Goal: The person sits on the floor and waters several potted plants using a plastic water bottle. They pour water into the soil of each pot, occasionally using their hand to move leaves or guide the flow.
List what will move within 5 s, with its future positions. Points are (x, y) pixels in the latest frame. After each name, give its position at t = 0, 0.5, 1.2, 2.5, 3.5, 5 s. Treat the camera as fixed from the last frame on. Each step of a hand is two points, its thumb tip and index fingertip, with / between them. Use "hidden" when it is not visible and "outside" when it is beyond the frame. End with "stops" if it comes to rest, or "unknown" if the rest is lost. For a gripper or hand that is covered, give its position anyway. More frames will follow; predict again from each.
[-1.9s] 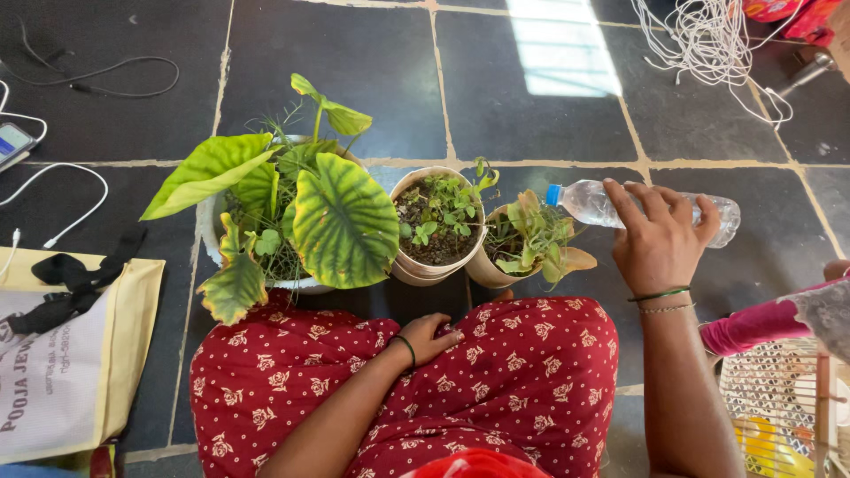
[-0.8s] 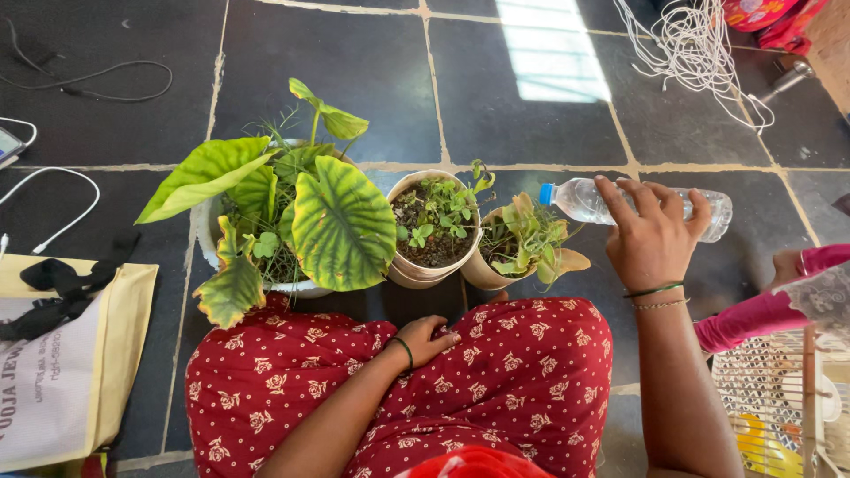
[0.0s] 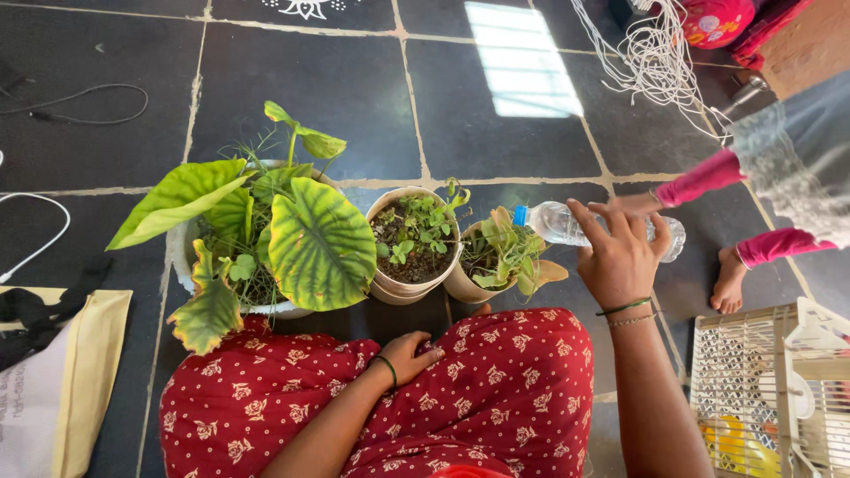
clear plastic water bottle with blue cap: (600, 230) (574, 232) (530, 220) (498, 214) (499, 209) (467, 223)
right hand: (597, 243)/(572, 204) (553, 242)/(563, 207) (509, 234)/(511, 193) (492, 221)/(474, 190) (495, 221)/(480, 184) (461, 234)/(456, 207)

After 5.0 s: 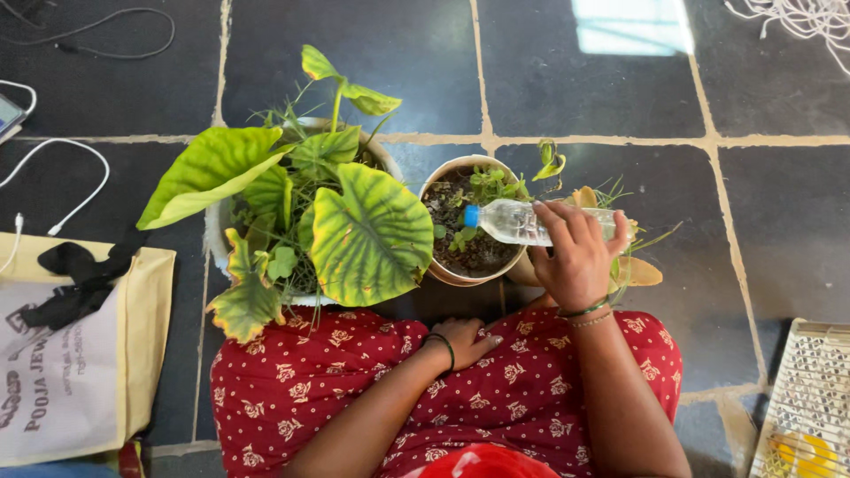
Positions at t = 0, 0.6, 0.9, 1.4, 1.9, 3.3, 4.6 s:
clear plastic water bottle with blue cap: (547, 224) (580, 224) (577, 223) (594, 216) (575, 188) (565, 197) (558, 199)
left hand: (498, 342)/(481, 328) (496, 344)/(477, 336) (495, 344)/(476, 338) (496, 342)/(476, 336) (477, 310)/(474, 295) (431, 202)/(421, 183) (433, 201)/(406, 183)
right hand: (537, 235)/(537, 205) (577, 244)/(560, 218) (570, 236)/(553, 218) (589, 236)/(574, 214) (566, 210)/(556, 181) (561, 216)/(545, 193) (545, 211)/(532, 185)

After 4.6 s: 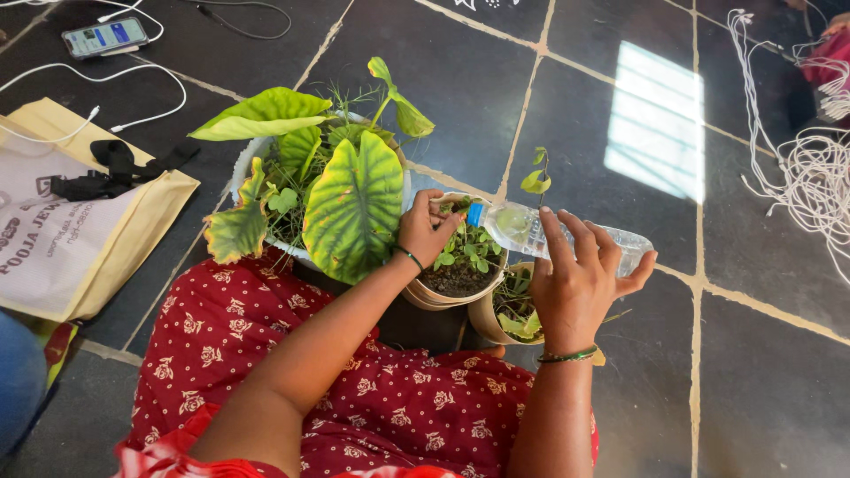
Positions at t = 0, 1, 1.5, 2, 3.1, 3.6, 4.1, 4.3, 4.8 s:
clear plastic water bottle with blue cap: (563, 238) (583, 247) (590, 250) (596, 254) (601, 249) (588, 248) stops
left hand: (458, 217)/(441, 195) (458, 218)/(441, 196) (463, 227)/(449, 208) (461, 226)/(448, 200) (482, 257)/(490, 232) (476, 245)/(482, 224) stops
right hand: (550, 247)/(545, 217) (571, 258)/(564, 226) (576, 264)/(578, 223) (571, 268)/(587, 226) (577, 259)/(593, 222) (565, 259)/(575, 223) (561, 262)/(572, 223) (567, 260)/(577, 222) (570, 257)/(580, 221)

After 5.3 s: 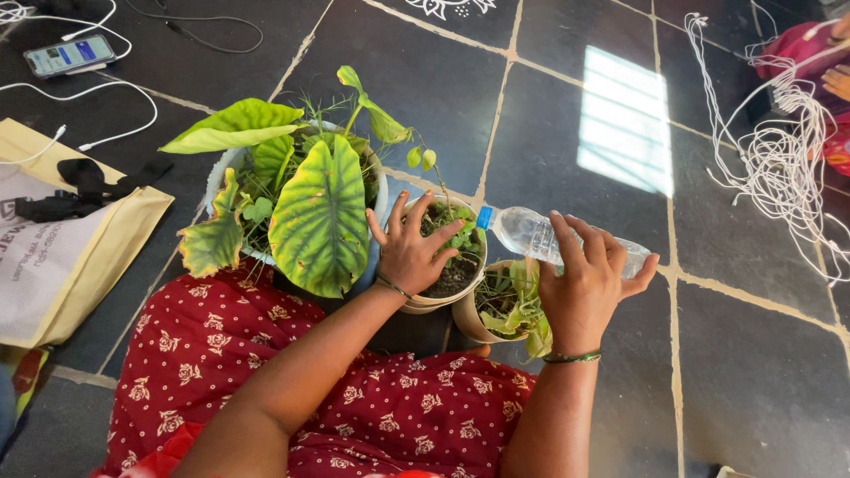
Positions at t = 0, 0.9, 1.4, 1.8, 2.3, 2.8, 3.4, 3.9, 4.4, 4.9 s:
clear plastic water bottle with blue cap: (566, 243) (555, 246) (566, 249) (606, 264) (638, 271) (648, 275) (646, 275) (619, 261) (593, 227) (508, 166)
left hand: (456, 250)/(461, 226) (435, 237)/(463, 223) (436, 240)/(459, 224) (449, 245)/(465, 232) (456, 243)/(469, 233) (452, 245)/(464, 232) (453, 244)/(465, 231) (456, 257)/(467, 242) (372, 226)/(301, 179) (426, 278)/(420, 241)
right hand: (544, 256)/(553, 218) (540, 262)/(537, 222) (543, 256)/(552, 221) (598, 283)/(594, 239) (628, 288)/(626, 251) (620, 283)/(633, 251) (613, 286)/(630, 255) (588, 277)/(620, 252) (559, 243)/(604, 209) (487, 199)/(513, 150)

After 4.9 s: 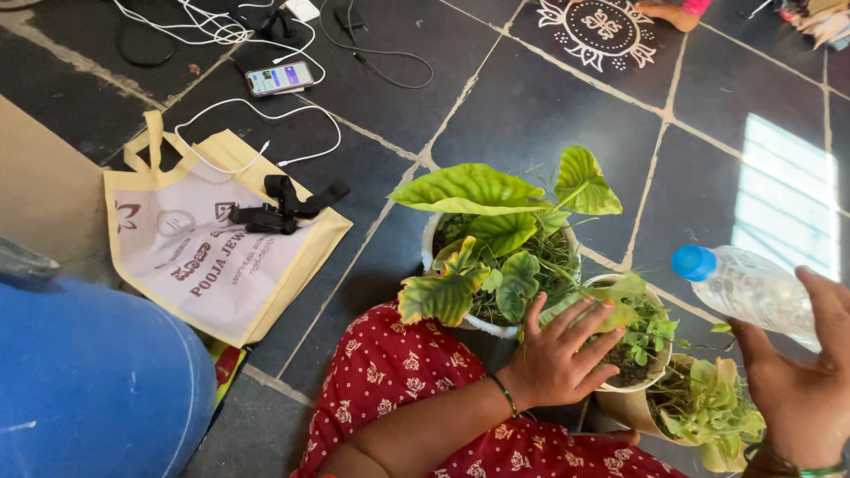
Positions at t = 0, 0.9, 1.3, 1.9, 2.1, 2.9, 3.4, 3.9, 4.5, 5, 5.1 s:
clear plastic water bottle with blue cap: (777, 300) (758, 241) (775, 221) (763, 220) (772, 231) (781, 261) (820, 273) (801, 268) (718, 236) (748, 242) (759, 251)
left hand: (615, 372)/(618, 333) (613, 374)/(617, 348) stops
right hand: (730, 321)/(794, 288) (719, 274)/(736, 233) (745, 267)/(755, 220) (731, 261)/(740, 215) (735, 269)/(746, 223) (747, 293)/(765, 251) (783, 311)/(791, 271) (766, 304)/(771, 261) (689, 264)/(689, 221) (713, 275)/(720, 231) (726, 284)/(734, 240)

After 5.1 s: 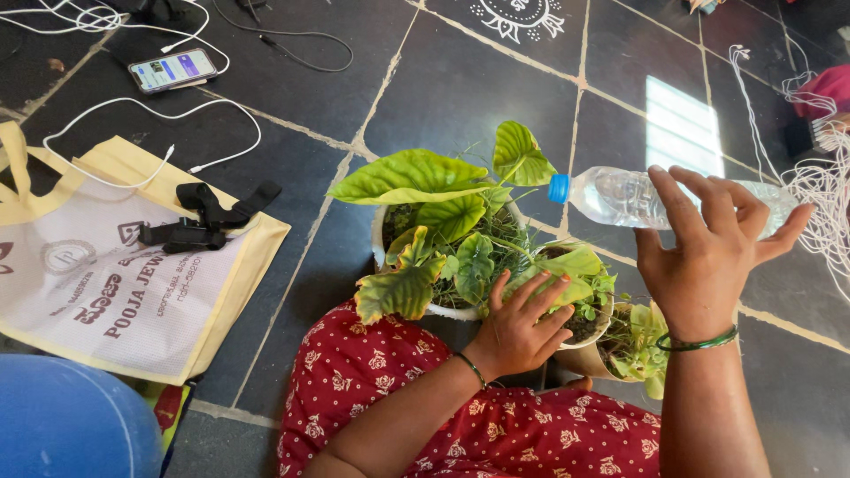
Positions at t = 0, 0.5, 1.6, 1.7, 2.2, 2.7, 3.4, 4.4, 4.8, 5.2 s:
clear plastic water bottle with blue cap: (675, 203) (681, 209) (765, 303) (766, 305) (764, 320) (758, 323) (734, 316) (729, 318) (725, 317) (718, 320)
left hand: (567, 334)/(565, 311) (573, 340)/(578, 314) (531, 379)/(552, 354) (528, 376)/(547, 353) (516, 354)/(534, 348) stops
right hand: (650, 236)/(655, 196) (649, 237)/(668, 198) (725, 305)/(763, 279) (728, 311)/(765, 285) (737, 326)/(758, 302) (731, 328)/(748, 306) (719, 331)/(719, 300) (704, 327)/(711, 305) (712, 332)/(709, 302) (705, 327)/(699, 306)

